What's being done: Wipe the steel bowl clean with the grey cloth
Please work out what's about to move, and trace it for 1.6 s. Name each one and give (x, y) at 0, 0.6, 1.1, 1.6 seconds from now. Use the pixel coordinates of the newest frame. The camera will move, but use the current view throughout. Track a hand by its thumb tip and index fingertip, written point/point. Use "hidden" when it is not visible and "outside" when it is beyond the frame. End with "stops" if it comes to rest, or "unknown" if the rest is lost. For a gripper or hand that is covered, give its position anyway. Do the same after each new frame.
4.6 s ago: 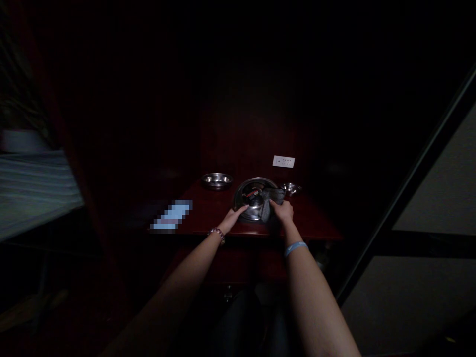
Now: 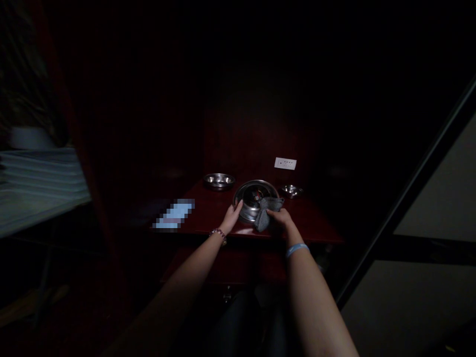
grey cloth: hidden (262, 214) (264, 215) (271, 208)
left hand: (243, 202)/(245, 199) (251, 207)/(248, 199) (250, 208)/(249, 201) (249, 210)/(249, 202)

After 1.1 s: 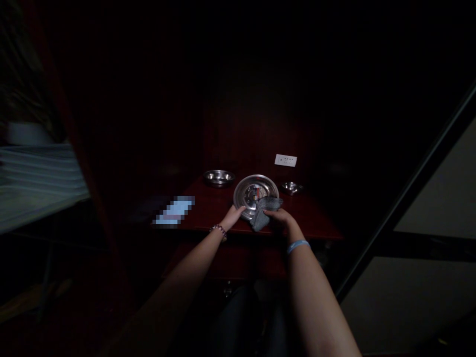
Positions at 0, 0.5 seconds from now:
grey cloth: (264, 211) (271, 205)
right hand: (262, 212)/(264, 212) (270, 204)/(277, 208)

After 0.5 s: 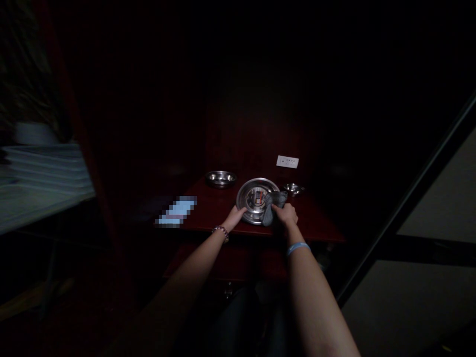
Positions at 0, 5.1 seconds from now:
left hand: (251, 208)/(251, 200) (241, 198)/(243, 198)

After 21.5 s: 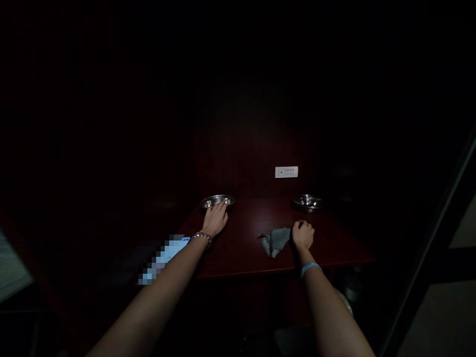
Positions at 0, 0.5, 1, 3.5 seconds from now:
steel bowl: (217, 202) (218, 202) (220, 204) (243, 222)
left hand: (227, 214)/(229, 206) (219, 211)/(218, 207) (219, 203)/(218, 202) (233, 230)/(235, 226)
right hand: (299, 223)/(299, 223) (289, 225)/(290, 225) (289, 226)/(289, 226) (274, 231)/(277, 227)

